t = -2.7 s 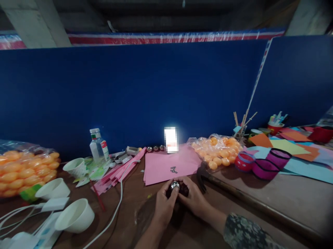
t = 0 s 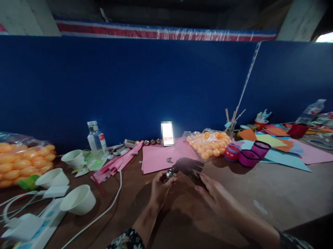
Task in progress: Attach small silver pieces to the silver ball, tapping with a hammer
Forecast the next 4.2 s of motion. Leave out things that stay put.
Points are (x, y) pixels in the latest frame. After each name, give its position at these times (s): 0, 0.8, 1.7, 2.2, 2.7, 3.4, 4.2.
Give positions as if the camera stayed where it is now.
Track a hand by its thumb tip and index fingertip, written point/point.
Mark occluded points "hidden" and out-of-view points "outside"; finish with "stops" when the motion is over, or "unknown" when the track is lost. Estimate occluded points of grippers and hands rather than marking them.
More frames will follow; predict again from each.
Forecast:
studded silver ball: (170, 174) (166, 169) (166, 169) (163, 168) (162, 168) (164, 168) (165, 168)
claw hammer with wooden handle: (211, 190) (221, 180) (230, 180) stops
left hand: (176, 178)/(173, 174) (164, 169)/(165, 165) (164, 170)/(163, 164) (162, 169)/(160, 164) (161, 169)/(160, 165) (162, 169)/(161, 163) (164, 170)/(162, 163)
right hand: (197, 185)/(190, 174) (207, 169)/(202, 161) (201, 164)/(197, 156) (174, 160)/(173, 161) (175, 161)/(173, 162) (173, 168)/(172, 170) (172, 169)/(172, 170)

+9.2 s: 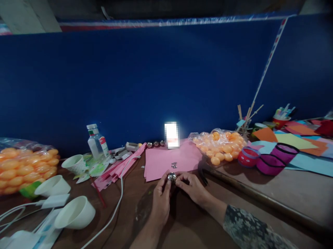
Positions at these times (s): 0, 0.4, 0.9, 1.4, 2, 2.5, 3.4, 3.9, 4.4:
right hand: (177, 181)/(178, 185) (177, 181)/(177, 184) (177, 182)/(177, 182) (177, 181)/(178, 181) (176, 184)/(176, 175) (177, 183)/(175, 173) (178, 162)/(178, 164) (177, 171)/(176, 174) (177, 180)/(175, 180)

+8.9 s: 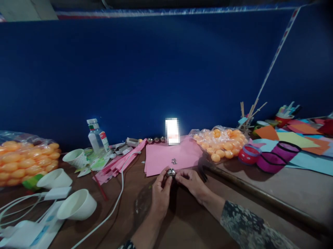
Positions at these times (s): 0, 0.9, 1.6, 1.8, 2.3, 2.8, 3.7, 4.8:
right hand: (176, 177)/(176, 180) (175, 175)/(176, 176) (176, 177)/(176, 176) (177, 175)/(175, 173) (178, 163)/(176, 163) (177, 163)/(176, 164) (177, 174)/(175, 173) (178, 172)/(176, 172)

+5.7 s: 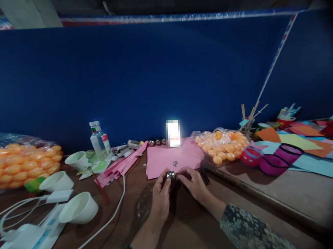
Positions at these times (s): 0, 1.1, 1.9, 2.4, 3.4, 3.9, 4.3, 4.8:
right hand: (180, 175)/(178, 175) (179, 174)/(178, 175) (178, 177)/(177, 180) (177, 177)/(178, 181) (178, 177)/(177, 180) (177, 178)/(177, 181) (177, 178)/(178, 182) (177, 178)/(179, 184)

